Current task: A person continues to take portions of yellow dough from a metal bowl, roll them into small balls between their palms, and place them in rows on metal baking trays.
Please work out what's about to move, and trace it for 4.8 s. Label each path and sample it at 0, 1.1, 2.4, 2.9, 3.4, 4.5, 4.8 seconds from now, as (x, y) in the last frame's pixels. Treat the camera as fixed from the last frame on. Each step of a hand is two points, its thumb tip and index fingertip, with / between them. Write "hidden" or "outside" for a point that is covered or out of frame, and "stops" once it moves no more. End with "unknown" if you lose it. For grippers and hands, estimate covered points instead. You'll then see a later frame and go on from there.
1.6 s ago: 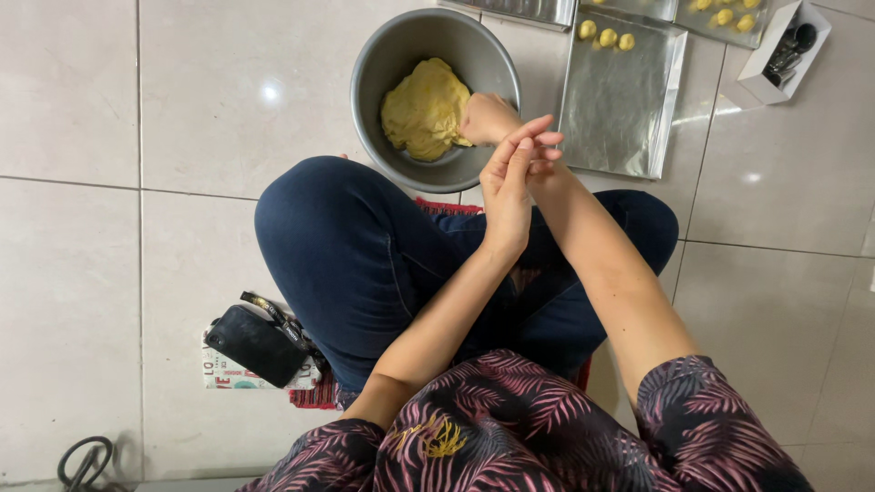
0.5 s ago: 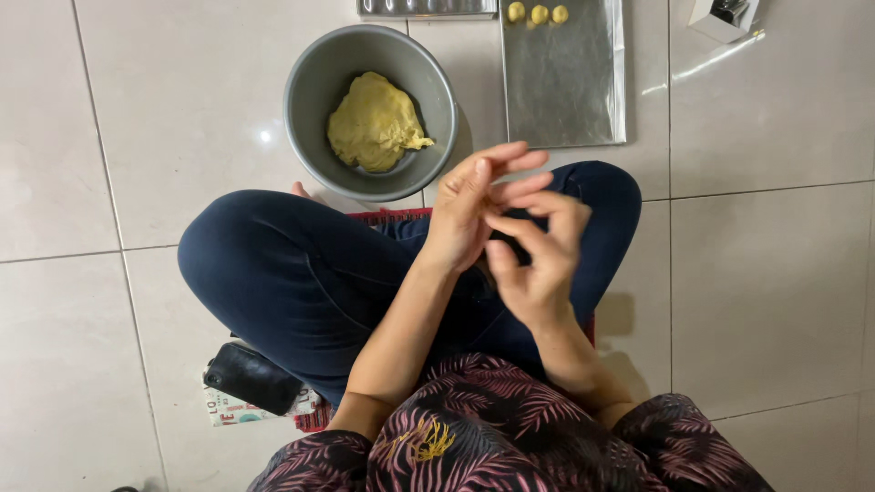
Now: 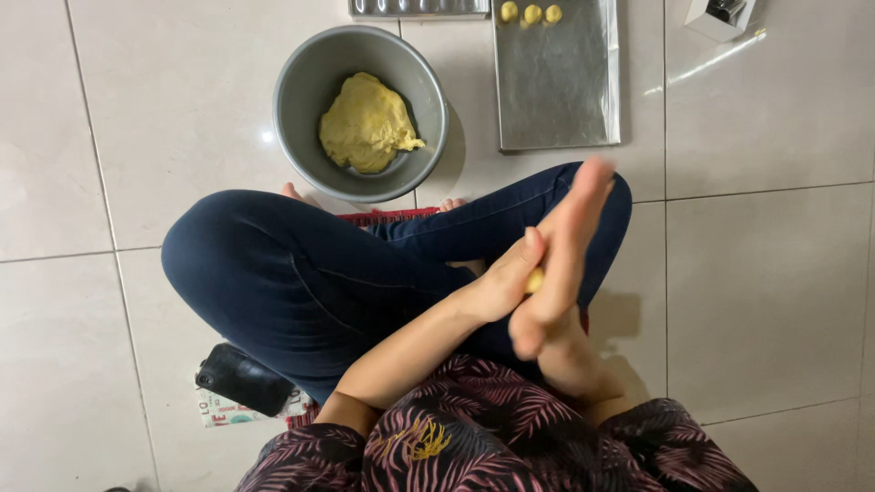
small yellow dough ball: (535, 280) hidden (535, 268) (501, 279) hidden (508, 270) (519, 253)
left hand: (532, 225)/(578, 262) (371, 220)/(458, 109) (507, 263)/(550, 158) (460, 250)/(520, 143) (405, 221)/(468, 120) (482, 269)/(521, 144) (452, 254)/(496, 136)
right hand: (539, 300)/(574, 202) (423, 357)/(432, 243) (525, 314)/(576, 155) (492, 359)/(543, 213) (460, 370)/(480, 230) (481, 354)/(522, 196) (476, 286)/(532, 159)

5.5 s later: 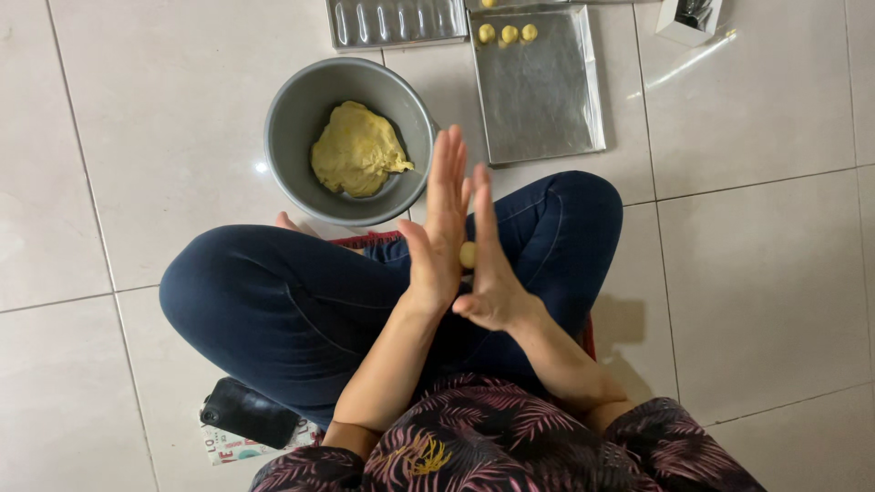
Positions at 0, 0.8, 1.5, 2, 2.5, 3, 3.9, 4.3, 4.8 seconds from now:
small yellow dough ball: (468, 254) (470, 252) (484, 283) (483, 263) (482, 246) (451, 221) (570, 30) (555, 23) (552, 32)
left hand: (402, 230)/(447, 135) (465, 192)/(493, 153) (458, 248)/(509, 160) (402, 223)/(470, 144) (409, 209)/(480, 142) (397, 178)/(464, 135) (426, 173)/(470, 144) stops
right hand: (458, 324)/(489, 184) (599, 347)/(596, 167) (451, 375)/(458, 265) (438, 376)/(446, 248) (443, 310)/(466, 176) (460, 256)/(464, 215) (575, 45)/(564, 29) (559, 60)/(563, 14) (560, 71)/(556, 26)

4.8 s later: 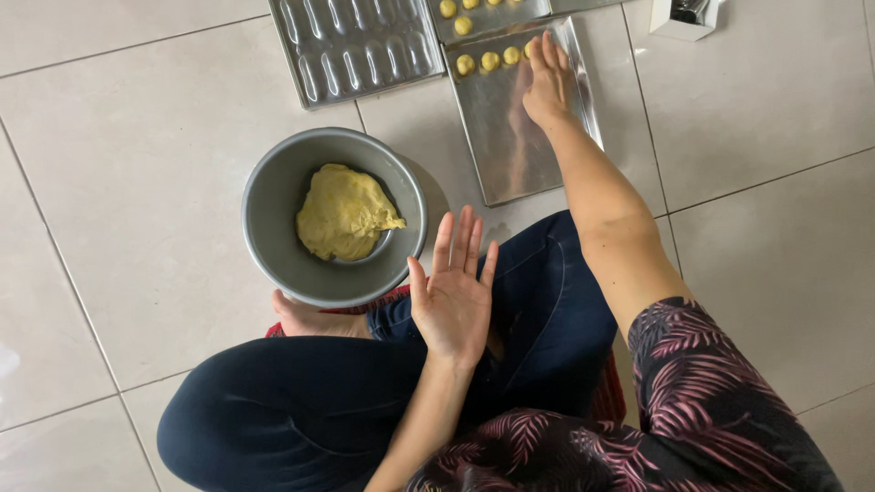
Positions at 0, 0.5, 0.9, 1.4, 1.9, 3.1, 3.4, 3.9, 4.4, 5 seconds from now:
small yellow dough ball: hidden hidden hidden hidden (387, 193) (427, 217) (439, 261) (466, 355) (505, 429) (487, 417)
left hand: (409, 256)/(449, 216) (446, 271)/(469, 234) (406, 248)/(414, 227) (386, 163)/(379, 146) (384, 206)/(368, 172) (405, 174)/(437, 150) (419, 190)/(436, 160) (425, 278)/(462, 201) (440, 409)/(478, 258) (403, 463)/(451, 269)
right hand: (544, 85)/(534, 37) (462, 76)/(459, 50) (380, 227)/(377, 198) (385, 201)/(380, 188) (395, 196)/(392, 198) (417, 215)/(428, 212) (452, 257)/(424, 242) (451, 419)/(449, 275) (475, 439)/(505, 340) (472, 451)/(476, 313)

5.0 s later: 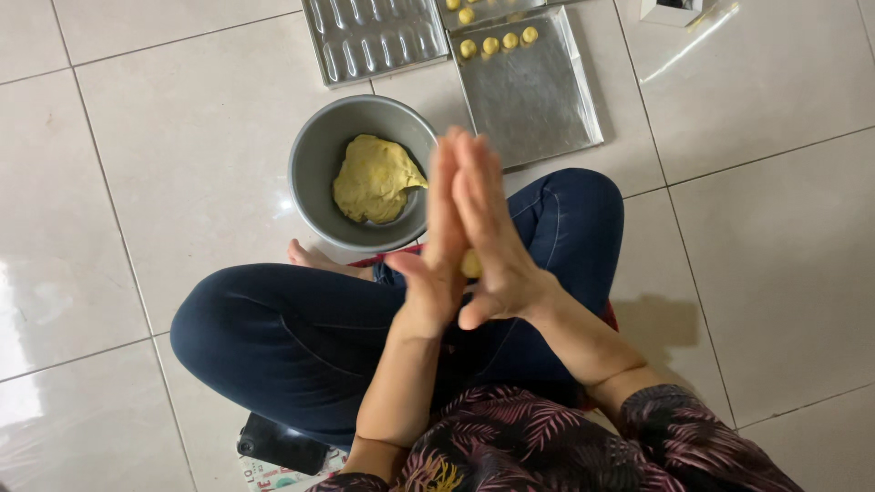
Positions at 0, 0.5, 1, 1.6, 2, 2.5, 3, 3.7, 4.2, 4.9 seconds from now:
small yellow dough ball: (470, 264) (493, 285) (489, 274) (485, 260) (491, 264) (471, 284) hidden hidden (451, 259) (439, 261)
left hand: (391, 264)/(441, 137) (390, 269)/(446, 147) (385, 251)/(455, 146) (397, 263)/(462, 145) (413, 262)/(475, 151) (421, 267)/(479, 146) (374, 248)/(439, 132) (381, 240)/(426, 135) (378, 248)/(426, 136) (364, 251)/(417, 132)
right hand: (460, 310)/(462, 177) (553, 328)/(509, 198) (454, 420)/(439, 280) (471, 332)/(483, 158) (471, 315)/(485, 157) (456, 377)/(472, 190) (452, 387)/(456, 234) (449, 375)/(445, 225) (456, 341)/(457, 180) (442, 342)/(442, 191)

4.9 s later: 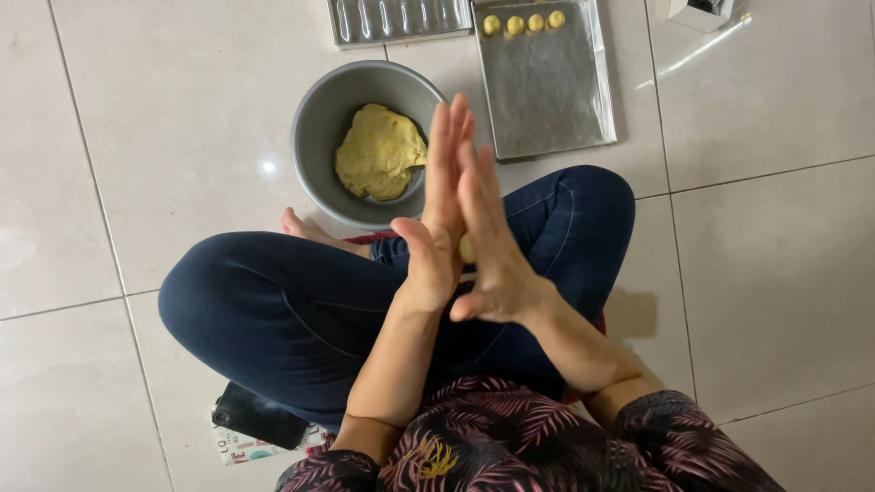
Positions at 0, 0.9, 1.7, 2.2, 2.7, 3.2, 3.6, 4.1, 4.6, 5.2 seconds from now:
small yellow dough ball: (466, 249) (493, 237) (505, 244) (483, 253) (470, 251) (458, 248) (463, 241) (468, 231) hidden hidden
left hand: (395, 232)/(454, 105) (444, 237)/(473, 108) (448, 222)/(502, 114) (430, 222)/(491, 110) (391, 222)/(468, 106) (376, 213)/(447, 105) (371, 211)/(447, 105) (372, 215)/(450, 102) (410, 194)/(484, 114) (372, 194)/(446, 102)
right hand: (456, 332)/(473, 172) (482, 300)/(505, 142) (481, 324)/(512, 151) (458, 345)/(501, 165) (433, 359)/(458, 198) (442, 330)/(459, 181) (436, 335)/(449, 185) (438, 313)/(463, 139) (444, 312)/(457, 147) (432, 337)/(427, 194)

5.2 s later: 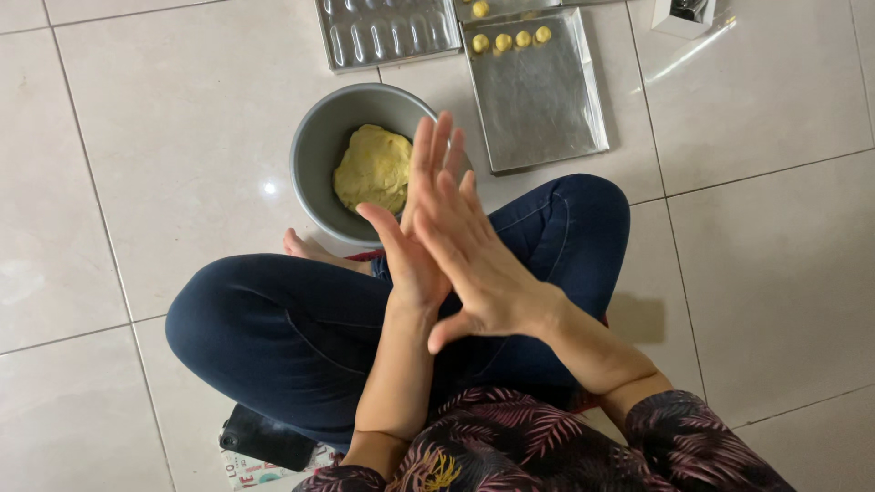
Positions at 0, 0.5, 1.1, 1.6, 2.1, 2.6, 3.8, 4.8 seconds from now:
small yellow dough ball: hidden (466, 237) (453, 229) (445, 225) (549, 67) (568, 34) hidden (561, 27)
left hand: (368, 211)/(436, 120) (382, 204)/(448, 120) (428, 200)/(474, 126) (397, 165)/(456, 122) (391, 160)/(450, 120) (414, 146)/(452, 108) (454, 149)/(477, 122) (402, 169)/(380, 128)
right hand: (433, 348)/(422, 209) (440, 304)/(443, 163) (430, 349)/(409, 207) (444, 253)/(433, 181) (547, 76)/(549, 50) (568, 36)/(567, 21) (537, 30)/(538, 32) (407, 158)/(402, 156)

